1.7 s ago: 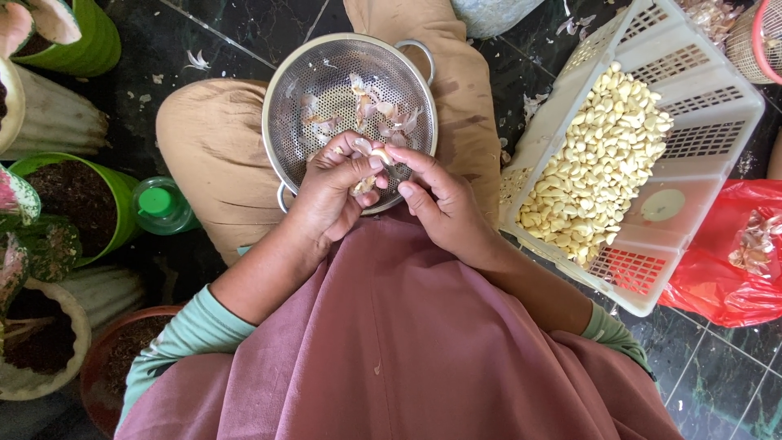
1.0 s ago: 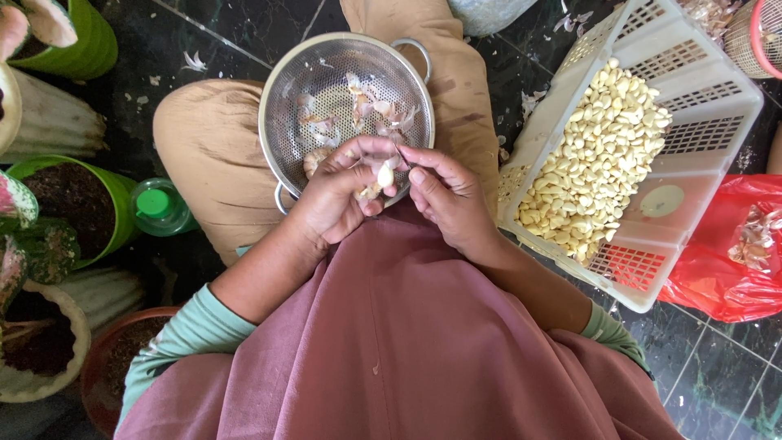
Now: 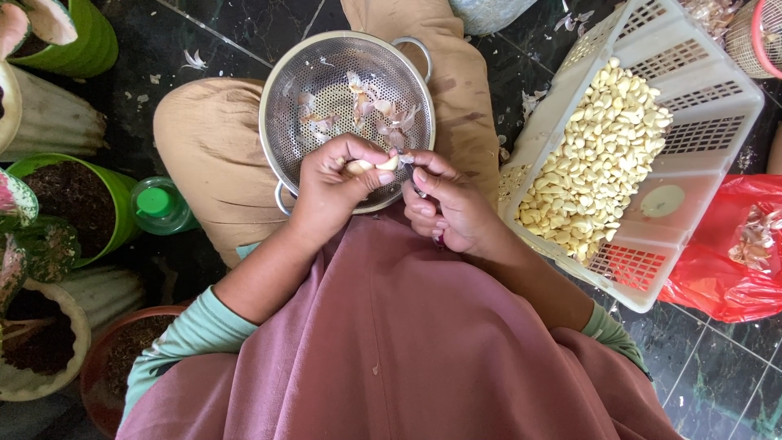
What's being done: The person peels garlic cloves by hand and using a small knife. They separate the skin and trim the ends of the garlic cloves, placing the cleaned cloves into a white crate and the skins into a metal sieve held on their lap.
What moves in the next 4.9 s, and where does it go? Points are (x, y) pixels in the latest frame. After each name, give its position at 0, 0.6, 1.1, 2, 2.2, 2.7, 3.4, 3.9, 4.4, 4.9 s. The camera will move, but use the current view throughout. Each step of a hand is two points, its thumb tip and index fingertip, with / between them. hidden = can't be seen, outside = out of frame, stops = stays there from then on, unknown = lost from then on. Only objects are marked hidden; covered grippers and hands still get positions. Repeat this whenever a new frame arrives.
metal sieve: (347, 121) (347, 121) (347, 121) (234, 171) (203, 186) (410, 64) (673, 160) (658, 144) (646, 156) (495, 74)
dark grey cloth: hidden hidden hidden hidden hidden (280, 166) (308, 123) (111, 81) outside (308, 102)
garlic clove: (387, 163) (325, 109) (393, 156) hidden hidden hidden hidden hidden hidden hidden
cluster of garlic cloves: (359, 166) (327, 151) (373, 184) hidden hidden hidden hidden hidden hidden hidden
left hand: (393, 172)/(383, 158) (321, 111)/(328, 113) (379, 139)/(389, 158) (163, 156)/(147, 165) (119, 182)/(112, 193) (292, 59)/(298, 58) (305, 125)/(294, 100) outside outside (317, 176)/(315, 118)
right hand: (417, 173)/(402, 156) (448, 153)/(444, 116) (398, 156)/(391, 144) (409, 222)/(387, 186) (416, 192)/(389, 135) (546, 108)/(494, 56) (726, 221)/(701, 156) (721, 201)/(702, 137) (721, 207)/(692, 141) (592, 104)/(539, 89)

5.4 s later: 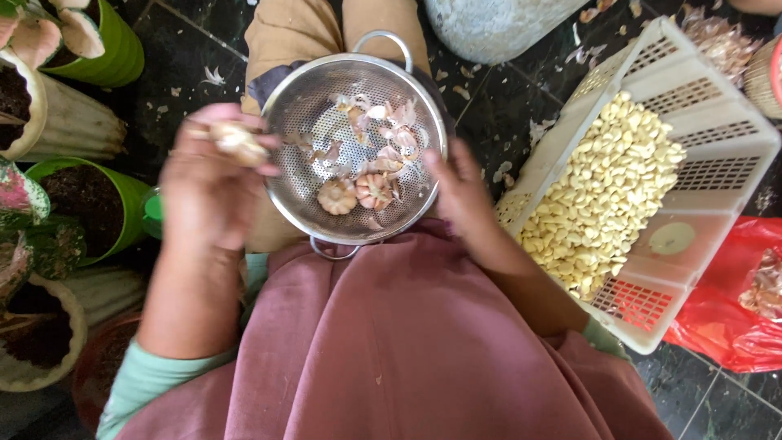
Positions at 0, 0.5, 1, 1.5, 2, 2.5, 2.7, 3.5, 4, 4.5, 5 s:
metal sieve: (354, 149) (373, 139) stops
small knife: hidden hidden (434, 194) (439, 214) (431, 210) (420, 205) (420, 205) (422, 202) (423, 212) (428, 205) (425, 204)
cluster of garlic cloves: (240, 142) (400, 183) (417, 202) (386, 188) (386, 190) (391, 210) (391, 216) (394, 213) (396, 217) (400, 216) (381, 196)
garlic clove: hidden hidden hidden (426, 193) (412, 194) (410, 193) (410, 192) (409, 197) (413, 201) (416, 204) (402, 194)
left hand: (239, 135)/(232, 109) (402, 201)/(399, 161) (417, 212)/(414, 189) (416, 195)/(403, 187) (411, 201)/(417, 181) (400, 184)/(410, 182) (404, 186)/(411, 189) (406, 186)/(414, 186) (409, 189)/(420, 190) (410, 189)/(424, 191) (415, 204)/(420, 181)
right hand: (431, 146)/(433, 133) (437, 212)/(422, 159) (443, 199)/(426, 180) (437, 187)/(413, 178) (434, 194)/(422, 145) (423, 218)/(408, 182) (423, 215)/(411, 181) (431, 207)/(418, 191) (428, 215)/(418, 184) (434, 215)/(419, 199) (430, 208)/(417, 194)

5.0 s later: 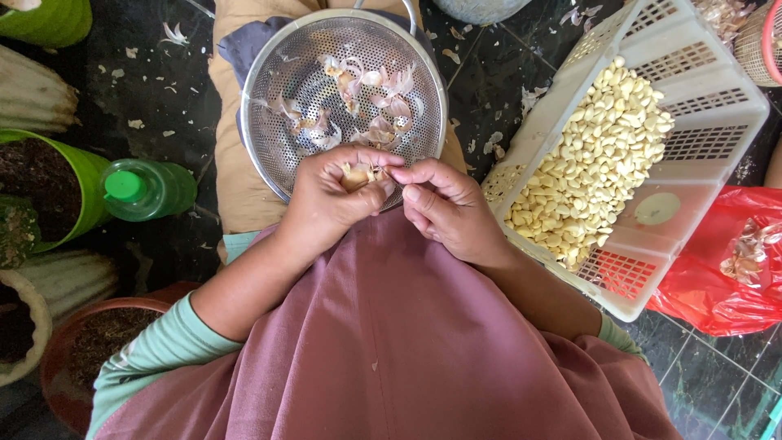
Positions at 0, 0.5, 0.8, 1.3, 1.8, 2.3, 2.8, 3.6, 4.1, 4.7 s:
small knife: (403, 185) (398, 183) (395, 182) (398, 179) (400, 176) (403, 173) (413, 171) (432, 168) hidden hidden
cluster of garlic cloves: (354, 177) (355, 179) (358, 188) (361, 196) (354, 178) (349, 171) (345, 181) (343, 185) (352, 158) (376, 157)
garlic clove: (378, 175) (372, 165) (373, 160) (388, 165) (378, 161) (382, 171) (363, 150) (364, 163) (588, 164) hidden
left hand: (392, 186)/(397, 160) (377, 173)/(378, 151) (373, 164)/(378, 149) (379, 176)/(380, 161) (377, 166)/(377, 154) (395, 182)/(379, 166) (352, 148)/(364, 132) (357, 152)/(354, 152) (351, 184)/(358, 133) (383, 178)/(371, 147)
right hand: (408, 189)/(394, 174) (405, 188)/(396, 143) (396, 192)/(383, 161) (419, 183)/(404, 156) (419, 181)/(406, 150) (417, 183)/(400, 160) (457, 166)/(452, 127) (398, 181)/(400, 136) (570, 161)/(578, 177) (425, 182)/(406, 131)

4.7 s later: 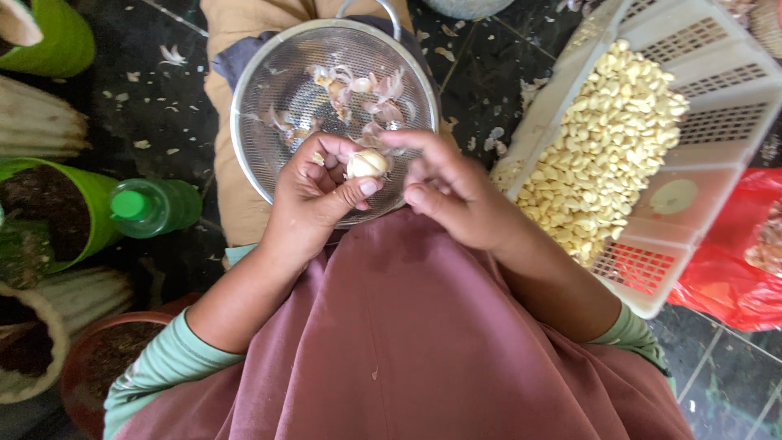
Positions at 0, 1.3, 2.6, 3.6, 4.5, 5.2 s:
small knife: hidden (426, 178) hidden (377, 190) hidden hidden
cluster of garlic cloves: (365, 164) (334, 171) (343, 189) (352, 198) (344, 197) (345, 194)
garlic clove: hidden (411, 152) (375, 177) (361, 162) (366, 173) (371, 166)
left hand: (373, 185)/(360, 155) (337, 184)/(336, 155) (384, 191)/(366, 180) (358, 167)/(356, 163) (369, 177)/(363, 171) (366, 168)/(368, 152)
right hand: (412, 186)/(392, 137) (432, 152)/(391, 145) (396, 180)/(384, 165) (387, 191)/(373, 154) (391, 193)/(375, 162) (397, 180)/(385, 163)

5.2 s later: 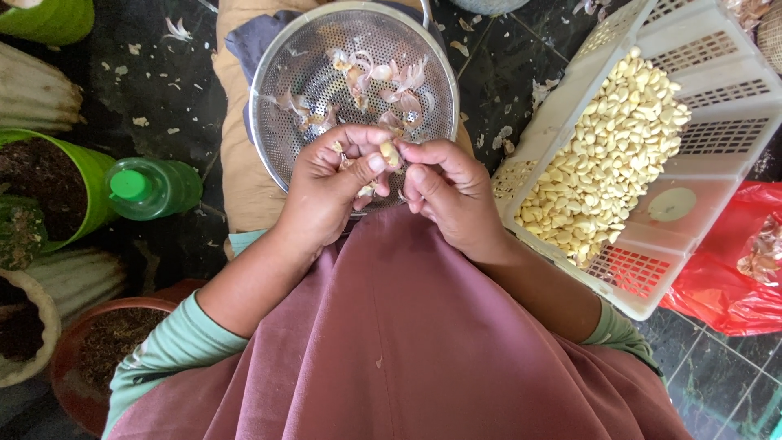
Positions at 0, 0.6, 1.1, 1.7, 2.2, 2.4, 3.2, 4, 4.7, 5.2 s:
metal sieve: (354, 105) (354, 105) (354, 105) (354, 105) (354, 105) (354, 105) (354, 105) (354, 105) (354, 105) (395, 106)
small knife: hidden hidden (384, 166) (389, 162) (391, 153) (420, 130) hidden hidden hidden hidden
garlic clove: (389, 153) (379, 151) (371, 129) (372, 133) (375, 134) (380, 145) (366, 144) (361, 146) hidden hidden
left hand: (384, 155)/(386, 138) (377, 158)/(379, 129) (363, 138)/(368, 120) (371, 144)/(372, 136) (376, 147)/(379, 134) (381, 153)/(380, 135) (369, 152)/(373, 125) (365, 149)/(349, 134) (296, 99)/(268, 68) (302, 90)/(312, 68)
right hand: (413, 169)/(402, 151) (417, 156)/(428, 91) (387, 171)/(376, 133) (392, 164)/(380, 137) (404, 162)/(392, 138) (423, 143)/(414, 111) (418, 157)/(407, 134) (414, 143)/(405, 131) (627, 194)/(642, 190) (479, 143)/(473, 125)

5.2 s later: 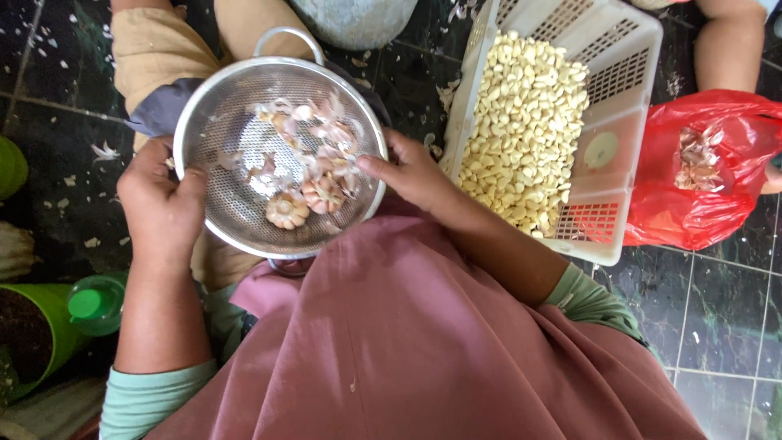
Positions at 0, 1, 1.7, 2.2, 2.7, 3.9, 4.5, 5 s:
metal sieve: (280, 158) (492, 118) (229, 178) (201, 213) stops
small knife: hidden (533, 230) (369, 231) (339, 151) (275, 238) (255, 221) (288, 187) (265, 207)
dark grey cloth: (161, 108) (274, 163) (279, 141) (283, 120) stops
cluster of garlic cloves: hidden hidden (37, 198) (181, 215) (257, 227) (245, 219) hidden hidden
garlic clove: hidden hidden hidden hidden hidden hidden (271, 197) (251, 214)
left hand: (194, 172)/(197, 151) (234, 178)/(222, 142) (65, 196)/(5, 162) (187, 228)/(180, 192) (233, 221)/(248, 217) (250, 225)/(263, 217) (237, 233)/(245, 232) (257, 220)/(266, 221)
right hand: (361, 163)/(359, 149) (539, 171)/(542, 168) (322, 190)/(318, 184) (334, 172)/(318, 162) (277, 249)/(239, 198) (256, 225)/(230, 195) (293, 192)/(276, 178) (272, 215)/(258, 193)

